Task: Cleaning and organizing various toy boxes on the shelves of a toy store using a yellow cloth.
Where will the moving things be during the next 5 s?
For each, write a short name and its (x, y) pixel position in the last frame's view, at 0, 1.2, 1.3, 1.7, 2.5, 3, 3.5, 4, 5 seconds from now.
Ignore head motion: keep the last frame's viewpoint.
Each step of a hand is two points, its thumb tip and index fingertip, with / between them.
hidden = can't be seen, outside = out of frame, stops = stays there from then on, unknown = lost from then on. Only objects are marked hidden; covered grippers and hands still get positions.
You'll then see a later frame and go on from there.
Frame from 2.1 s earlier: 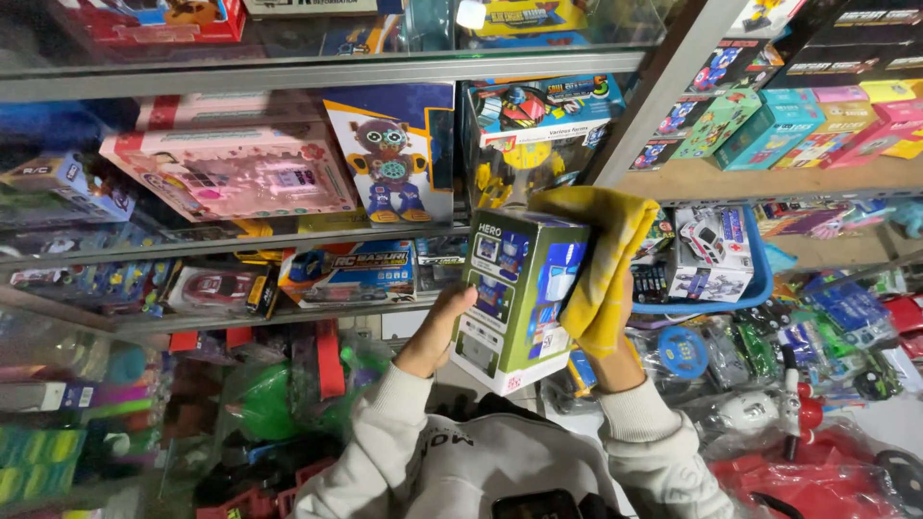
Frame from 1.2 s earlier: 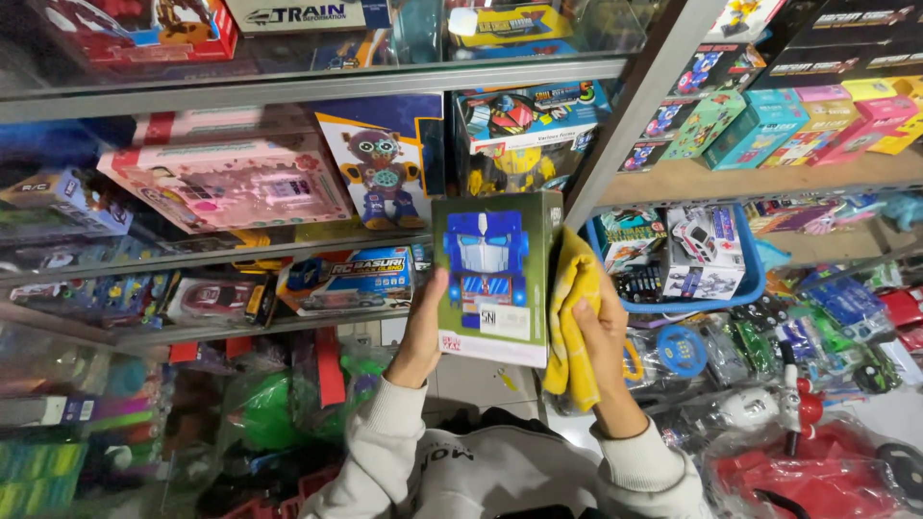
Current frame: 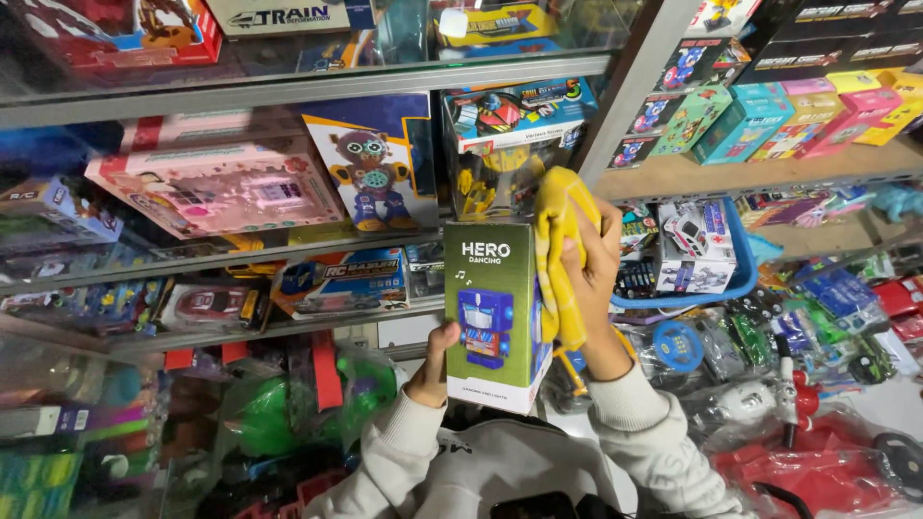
green Hero Dancing robot box: (493, 314) (505, 274) (500, 268) (498, 281) (489, 260) (505, 240) (539, 214) (499, 34) outside
yellow cloth: (562, 257) (550, 300) (552, 298) (586, 269) (597, 254) (612, 285) (570, 297) (611, 236) (555, 150)
left hand: (450, 323)/(499, 303) (465, 293)/(452, 236) (484, 302)/(453, 236) (457, 302)/(460, 253) (440, 290)/(462, 261) (486, 292)/(482, 256) (538, 291)/(458, 210) (477, 132)/outside (460, 29)/outside
right hand: (563, 243)/(562, 206) (547, 293)/(571, 239) (540, 290)/(561, 240) (574, 251)/(563, 234) (554, 278)/(577, 244) (528, 297)/(536, 265) (569, 238)/(541, 221) (597, 175)/(574, 145) (579, 76)/(570, 20)

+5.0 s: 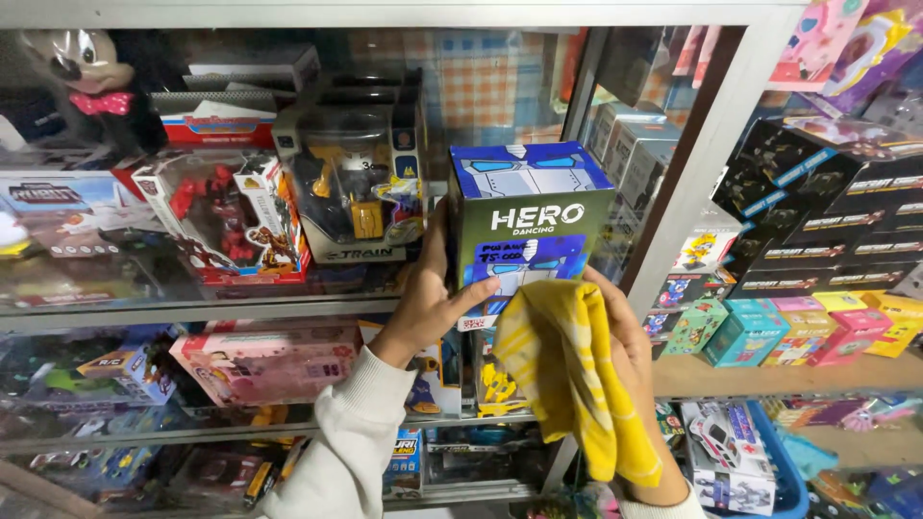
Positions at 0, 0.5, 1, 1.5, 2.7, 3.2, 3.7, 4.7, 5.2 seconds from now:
green Hero Dancing robot box: (526, 231) (517, 222) (504, 201) (488, 147) (482, 156) stops
yellow cloth: (574, 375) (561, 354) (547, 304) (526, 213) (551, 204) hidden hidden (724, 515) outside
left hand: (496, 283)/(450, 198) (488, 268)/(443, 220) (469, 250)/(433, 199) (474, 192)/(464, 143) (517, 222)/(507, 169) (624, 472)/(660, 433) outside/(754, 501) (679, 444)/(646, 409) (709, 458)/(691, 420)
right hand: (590, 321)/(580, 274) (565, 306)/(571, 253) (542, 258)/(543, 240) (516, 172)/(504, 183) (570, 172)/(542, 168) unknown

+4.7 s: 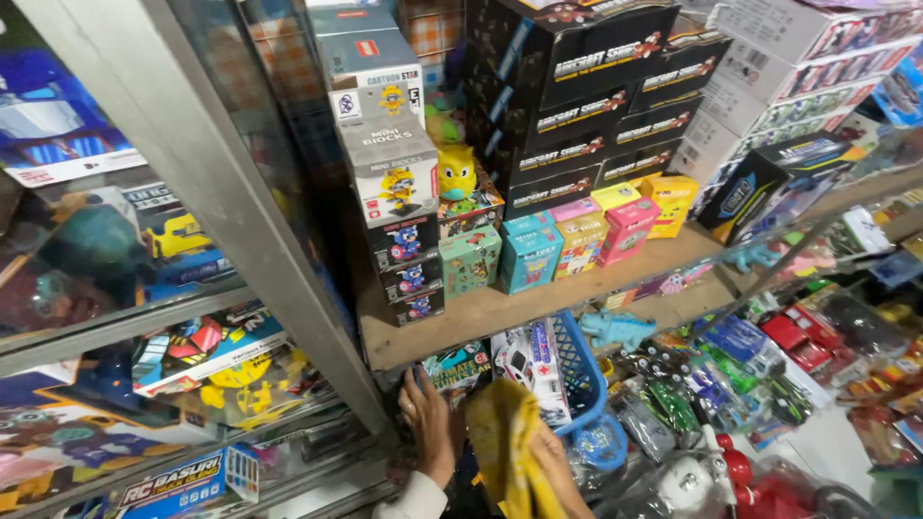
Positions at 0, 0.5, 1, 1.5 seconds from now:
yellow cloth: (508, 447) (514, 470) (531, 478) outside
white toy ambulance box: (531, 371) (531, 371) (514, 380) (543, 416)
left hand: (458, 393)/(420, 367) (477, 407)/(460, 370) (495, 408)/(492, 399) (494, 463)/(495, 447)
right hand: (524, 451)/(511, 436) (518, 464)/(516, 445) (543, 468)/(542, 432) outside/(564, 516)

